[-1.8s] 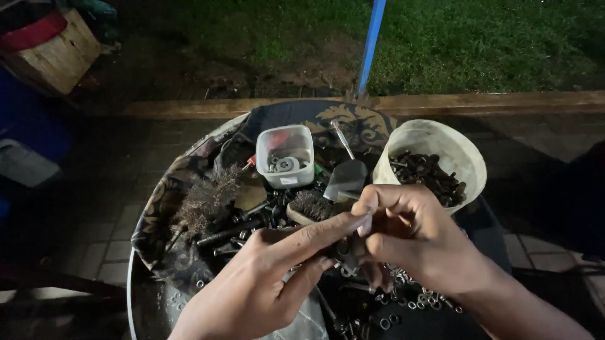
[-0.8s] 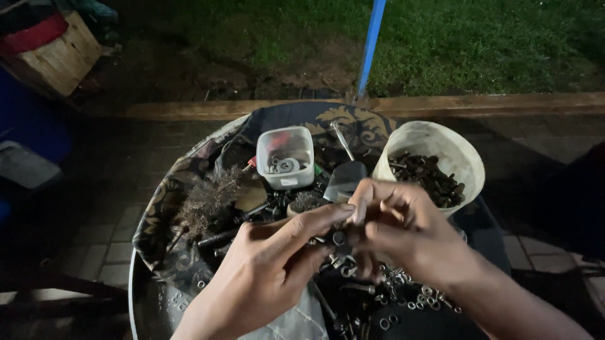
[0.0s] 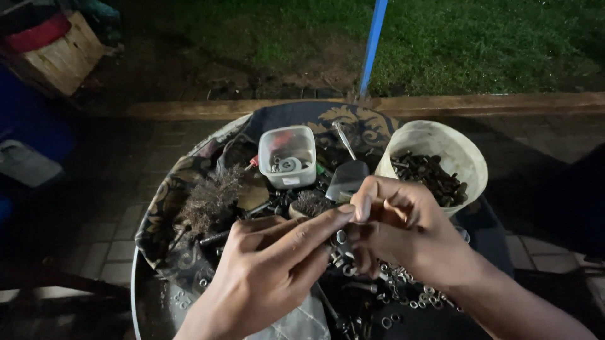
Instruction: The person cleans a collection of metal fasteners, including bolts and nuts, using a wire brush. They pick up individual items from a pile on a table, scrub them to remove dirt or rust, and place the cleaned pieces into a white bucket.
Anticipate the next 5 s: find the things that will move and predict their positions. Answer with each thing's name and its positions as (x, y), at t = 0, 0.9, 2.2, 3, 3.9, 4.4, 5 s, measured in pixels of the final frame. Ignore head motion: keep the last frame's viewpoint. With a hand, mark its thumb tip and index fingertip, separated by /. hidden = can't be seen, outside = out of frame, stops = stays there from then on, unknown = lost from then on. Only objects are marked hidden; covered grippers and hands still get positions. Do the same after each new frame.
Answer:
small metal bolt: (340, 237) (339, 232) hidden hidden (335, 256) (335, 233) (334, 227)
small piece of grey sandpaper: (354, 231) (352, 229) (355, 231) (371, 209) (351, 232) (346, 233) (342, 231)
left hand: (330, 238)/(345, 206) (325, 234)/(343, 200) (323, 233)/(345, 214) (294, 243)/(360, 215) (322, 241)/(345, 205) (330, 247)/(321, 240) (334, 235)/(327, 224)
right hand: (349, 225)/(360, 223) (345, 233)/(355, 229) (341, 233)/(355, 233) (359, 218)/(370, 216) (339, 236)/(344, 242) (345, 224)/(349, 210) (344, 233)/(347, 232)

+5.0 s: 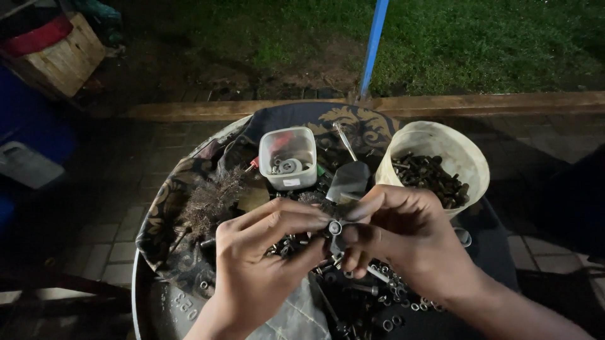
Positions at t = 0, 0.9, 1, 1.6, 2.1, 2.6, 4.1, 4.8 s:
small metal bolt: (335, 228) (337, 232) (338, 232) (340, 230) (345, 231) (345, 232) (338, 241) (334, 242)
small piece of grey sandpaper: (342, 231) (348, 237) (349, 234) (353, 230) (356, 234) (357, 234) (353, 239) (348, 237)
left hand: (335, 235)/(327, 224) (327, 235)/(330, 209) (330, 237)/(331, 209) (330, 236)/(335, 213) (334, 239)/(339, 217) (323, 247)/(342, 216) (327, 251)/(335, 230) (321, 243)/(330, 228)
right hand: (345, 234)/(348, 232) (342, 232)/(353, 231) (342, 227)/(357, 226) (348, 219)/(362, 224) (349, 227)/(364, 239) (360, 231)/(364, 227) (348, 240)/(359, 238) (340, 238)/(353, 231)

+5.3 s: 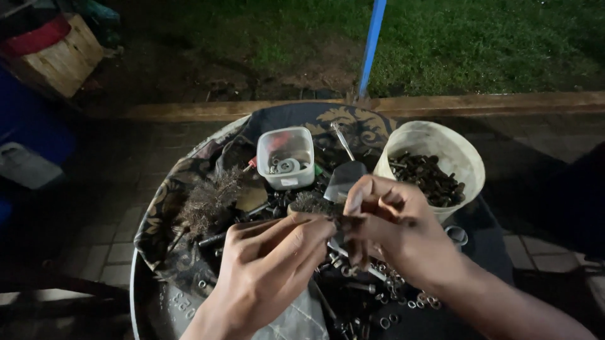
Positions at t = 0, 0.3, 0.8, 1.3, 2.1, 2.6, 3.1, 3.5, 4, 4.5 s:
small metal bolt: (338, 243) (342, 245) (349, 249) (338, 257) (345, 251) (334, 255) (341, 239) (342, 243) (338, 237) (340, 235)
small piece of grey sandpaper: (345, 229) (343, 234) (359, 218) (354, 228) (347, 237) (362, 233) (352, 246) stops
left hand: (325, 236)/(327, 225) (318, 233)/(329, 223) (346, 251)/(336, 235) (341, 258)/(314, 247) (343, 259)/(330, 248) (338, 261)/(325, 261) (332, 246)/(335, 231) (331, 249)/(338, 231) (333, 245)/(339, 227) (321, 252)/(341, 226)
right hand: (339, 219)/(347, 220) (337, 232)/(343, 234) (368, 203)/(368, 210) (366, 216)/(358, 219) (345, 263)/(344, 239) (370, 228)/(365, 224) (354, 242)/(354, 240) (352, 240)/(362, 230) (342, 244)/(357, 244) (346, 241)/(356, 242)

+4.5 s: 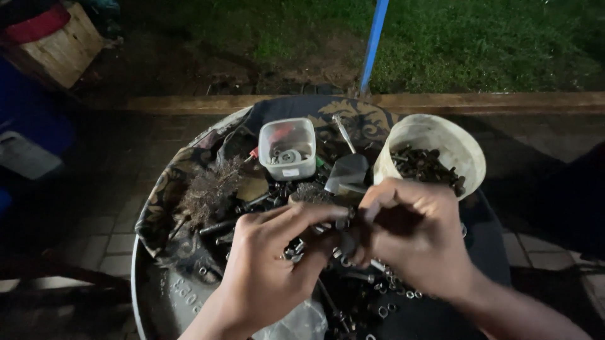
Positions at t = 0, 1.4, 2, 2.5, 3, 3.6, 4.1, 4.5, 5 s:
small piece of grey sandpaper: (352, 232) (344, 228) (346, 229) (347, 228) (347, 227) (350, 224) (347, 226) (347, 227) (349, 220)
left hand: (323, 240)/(343, 214) (316, 230)/(338, 207) (315, 237)/(342, 212) (319, 238)/(344, 210) (318, 234)/(339, 211) (324, 232)/(336, 209) (322, 229)/(331, 211) (321, 230)/(331, 214) (323, 225)/(332, 211)
right hand: (347, 229)/(358, 230) (333, 237)/(351, 241) (339, 233)/(360, 243) (338, 232)/(360, 241) (341, 221)/(362, 233) (349, 216)/(362, 226) (342, 214)/(360, 231) (342, 217)/(363, 235) (344, 213)/(358, 225)

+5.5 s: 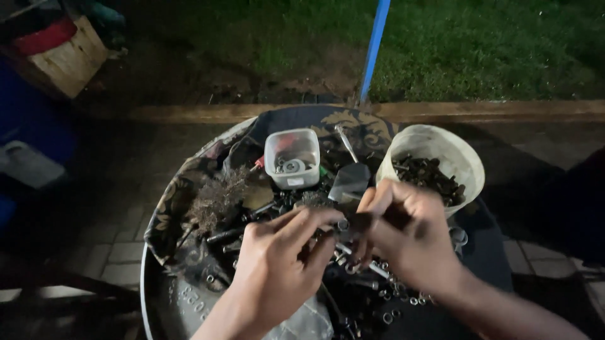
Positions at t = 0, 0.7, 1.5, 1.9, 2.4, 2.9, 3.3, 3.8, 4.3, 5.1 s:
small piece of grey sandpaper: (356, 227) (358, 218) (349, 217) (347, 217) (352, 223) (359, 223) (361, 228) (352, 231) (351, 234) (356, 233)
right hand: (348, 218)/(364, 231) (364, 206)/(371, 206) (360, 218)/(349, 221) (351, 228)/(360, 222) (353, 249)/(364, 243) (360, 244)/(354, 191) (357, 233)/(364, 231) (353, 238)/(358, 235) (356, 232)/(358, 232) (355, 222)/(359, 228)

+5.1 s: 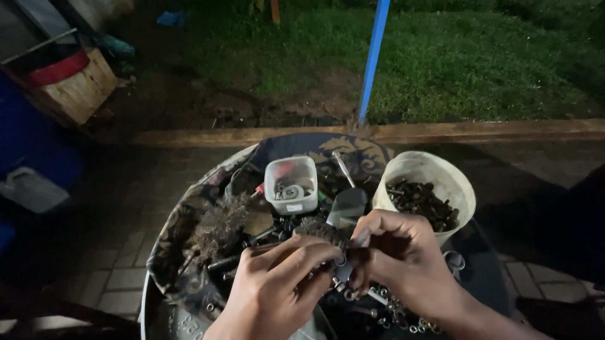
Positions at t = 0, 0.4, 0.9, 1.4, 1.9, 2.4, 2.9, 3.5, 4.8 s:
small piece of grey sandpaper: (351, 259) (350, 261) (351, 259) (349, 262) (348, 261) (349, 261) (352, 257) (349, 262) (350, 229)
left hand: (330, 263)/(337, 253) (331, 261)/(337, 253) (335, 262)/(338, 251) (332, 262)/(338, 256) (314, 265)/(338, 247) (329, 260)/(340, 249) (331, 262)/(338, 253) (332, 265)/(340, 251) (338, 276)/(346, 249)
right hand: (349, 248)/(354, 254) (343, 254)/(356, 263) (347, 247)/(356, 252) (346, 254)/(355, 262) (340, 253)/(355, 257) (343, 250)/(349, 258) (345, 242)/(358, 251) (341, 260)/(355, 257) (357, 221)/(359, 217)

